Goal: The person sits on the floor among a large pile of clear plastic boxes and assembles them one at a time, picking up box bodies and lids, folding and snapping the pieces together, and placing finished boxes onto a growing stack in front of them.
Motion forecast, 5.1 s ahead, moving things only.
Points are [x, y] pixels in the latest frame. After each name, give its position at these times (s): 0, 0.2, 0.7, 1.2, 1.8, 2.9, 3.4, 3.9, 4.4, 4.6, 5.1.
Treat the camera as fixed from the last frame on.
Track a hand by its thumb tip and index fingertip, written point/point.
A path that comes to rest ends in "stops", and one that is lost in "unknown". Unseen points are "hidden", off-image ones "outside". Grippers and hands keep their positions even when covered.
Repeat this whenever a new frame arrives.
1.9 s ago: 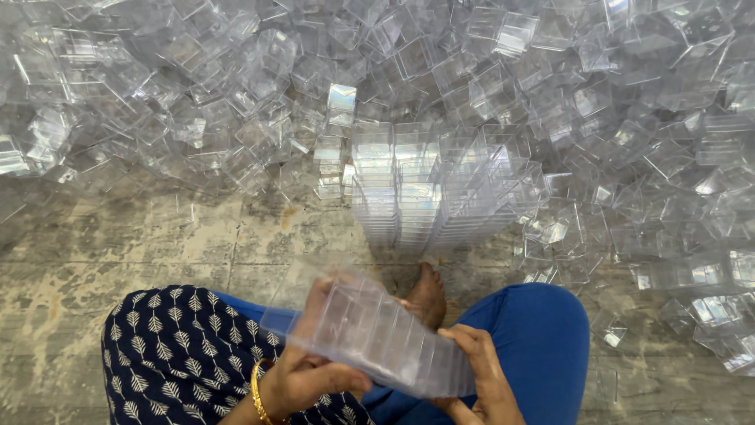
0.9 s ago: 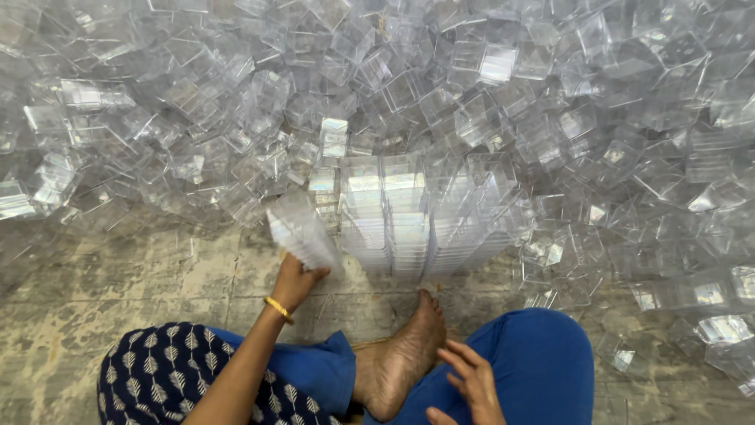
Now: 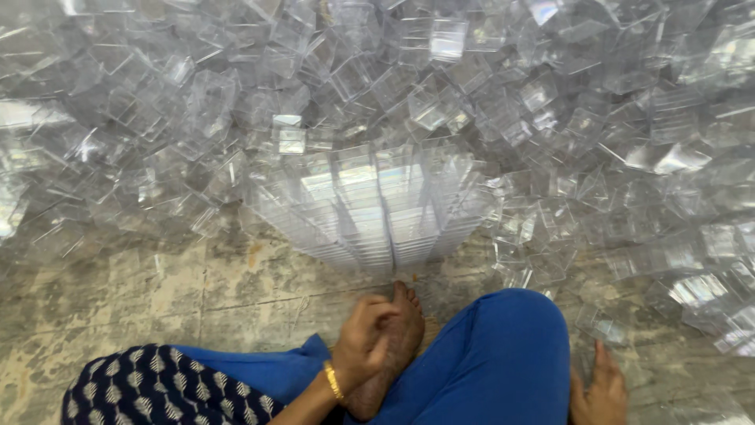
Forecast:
small clear plastic box: hidden hidden hidden hidden [594, 336] [594, 336] [594, 336] [594, 336] [624, 351] outside hidden
left hand: [384, 326]/[390, 312] [426, 320]/[434, 312] [438, 351]/[452, 345] [463, 298]/[493, 283] [481, 326]/[506, 331] outside outside outside [570, 345]/[569, 344] outside outside
right hand: [567, 364]/[600, 334] [541, 402]/[585, 374] [561, 383]/[577, 345] [631, 424]/[651, 416] outside outside outside outside outside outside outside

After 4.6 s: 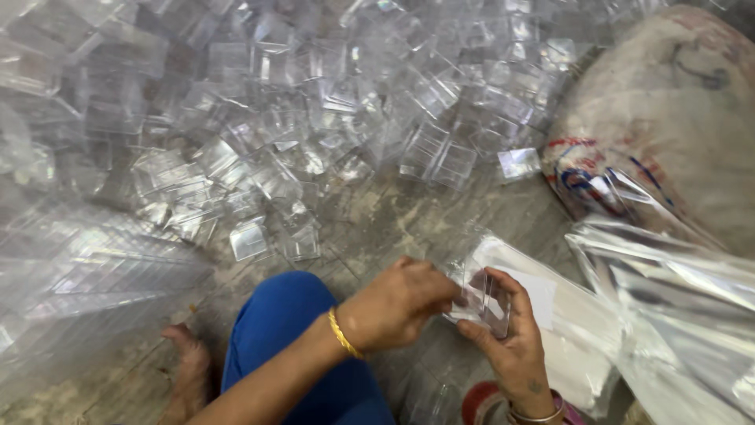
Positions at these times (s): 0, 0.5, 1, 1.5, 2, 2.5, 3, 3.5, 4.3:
short stack of nested clear boxes: [481, 301] [463, 312] [481, 302] [445, 300] [502, 320] [490, 318] [475, 320] [471, 305] [537, 338]
clear plastic box: [453, 164] [453, 164] [463, 154] [444, 274] hidden hidden hidden hidden hidden
left hand: [433, 302]/[445, 296] [457, 354]/[450, 338] [462, 173]/[471, 159] [440, 270]/[452, 262] [437, 198]/[462, 175] [439, 187]/[471, 158] [442, 184]/[456, 163] [446, 250]/[445, 228] [409, 258]/[429, 255]
right hand: [462, 326]/[487, 274] [440, 343]/[480, 275] [462, 319]/[502, 268] [429, 327]/[478, 268] [564, 316]/[520, 251] [539, 315]/[515, 259] [514, 310]/[507, 264] [475, 298]/[488, 263] [543, 302]/[551, 280]

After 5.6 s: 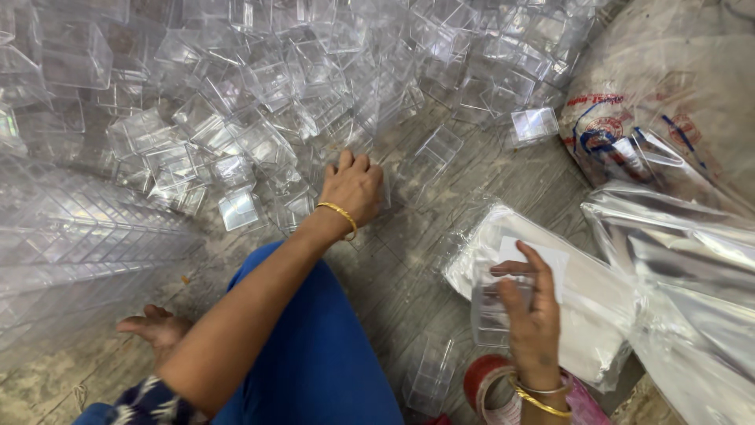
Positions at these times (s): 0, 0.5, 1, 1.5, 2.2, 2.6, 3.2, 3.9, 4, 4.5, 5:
short stack of nested clear boxes: [501, 303] [457, 294] [457, 303] [483, 313] [435, 254] [403, 258] stops
stack of nested clear boxes: hidden hidden hidden hidden hidden hidden [521, 177] [472, 238] [472, 256] [506, 260] [564, 299]
small clear plastic box: [375, 189] [449, 285] hidden hidden hidden hidden hidden hidden hidden hidden hidden
left hand: [373, 193]/[374, 180] [410, 296]/[437, 291] [452, 285]/[459, 273] [425, 173]/[435, 171] [409, 284]/[422, 276] [415, 196]/[422, 193] [432, 160]/[447, 142] [429, 209]/[443, 201] [444, 224]/[462, 199] [459, 289]/[480, 281] [447, 315]/[455, 301]
right hand: [500, 281]/[519, 244] [423, 317]/[484, 249] [450, 315]/[493, 256] [508, 287]/[512, 233] [415, 278]/[456, 230] [495, 212]/[517, 170] [489, 189]/[517, 149] [453, 289]/[490, 197] [453, 296]/[494, 206] [483, 291]/[550, 230] [598, 306]/[624, 247]

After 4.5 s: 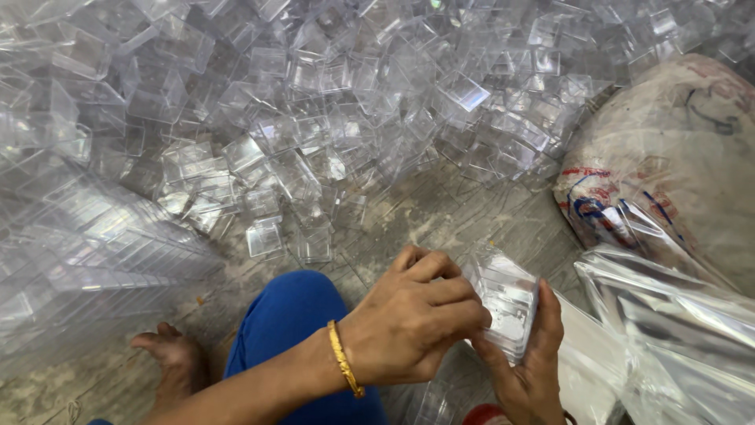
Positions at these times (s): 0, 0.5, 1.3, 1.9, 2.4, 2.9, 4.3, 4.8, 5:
stack of nested clear boxes: [504, 307] [557, 351] [575, 348] [524, 350] [533, 367] [590, 370] [470, 390] [476, 354] [458, 350]
left hand: [462, 328]/[482, 321] [446, 357]/[455, 343] [431, 389]/[435, 387] [477, 343]/[481, 315] [475, 348]/[491, 324] [451, 373]/[458, 371] [486, 376]/[486, 336] [345, 225]/[350, 211] [357, 220]/[357, 218]
right hand: [480, 338]/[543, 283] [588, 358]/[611, 305] [610, 355]/[624, 301] [525, 354]/[550, 300] [536, 360]/[554, 307] [598, 358]/[604, 318] [474, 404]/[471, 332] [522, 361]/[483, 308] [489, 352]/[474, 298]

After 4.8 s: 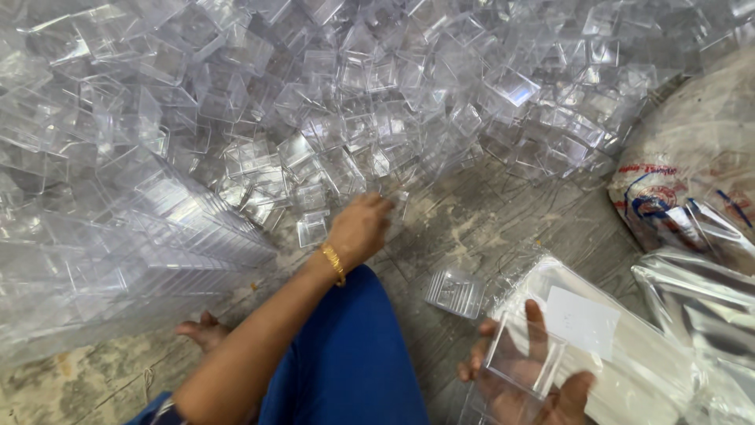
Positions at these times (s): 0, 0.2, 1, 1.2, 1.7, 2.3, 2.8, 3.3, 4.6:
stack of nested clear boxes: [519, 360] [499, 354] [480, 345] [482, 349] [515, 334] [516, 359] [490, 334] [498, 350] [498, 360]
left hand: [384, 222]/[390, 209] [397, 219]/[396, 217] [448, 361]/[459, 347] [447, 354]/[453, 341] [492, 373]/[503, 358] [417, 229]/[420, 197] [441, 340]/[473, 321] [472, 375]/[487, 359] [455, 405]/[485, 331]
right hand: [570, 370]/[527, 313] [533, 358]/[517, 301] [459, 375]/[521, 299] [452, 383]/[513, 311] [535, 338]/[529, 308] [542, 373]/[561, 320] [483, 364]/[540, 304] [488, 374]/[522, 321] [503, 378]/[550, 309]

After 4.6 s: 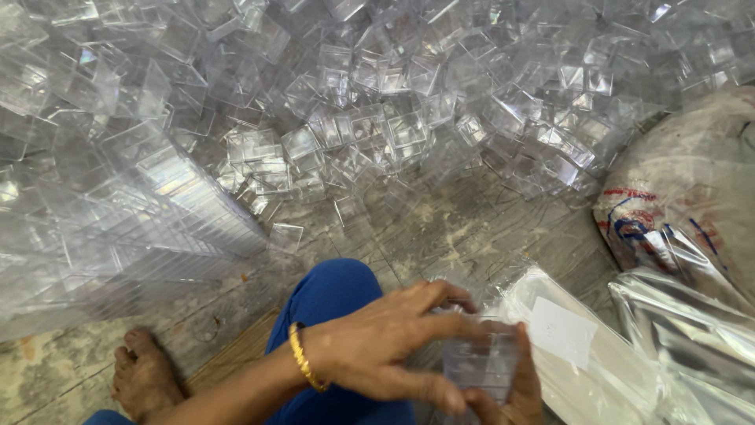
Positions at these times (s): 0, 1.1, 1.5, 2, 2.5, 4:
stack of nested clear boxes: [481, 364] [503, 331] [413, 290] [254, 336] [215, 317] hidden
left hand: [447, 404]/[478, 335] [445, 278]/[438, 199] [384, 365]/[387, 235] outside/[216, 339] [179, 372]/[174, 351] [108, 389]/[121, 369]
right hand: [485, 381]/[532, 318] [518, 358]/[552, 304] [424, 346]/[469, 281] [301, 334]/[333, 262] [254, 315]/[238, 276] [359, 279]/[358, 268]

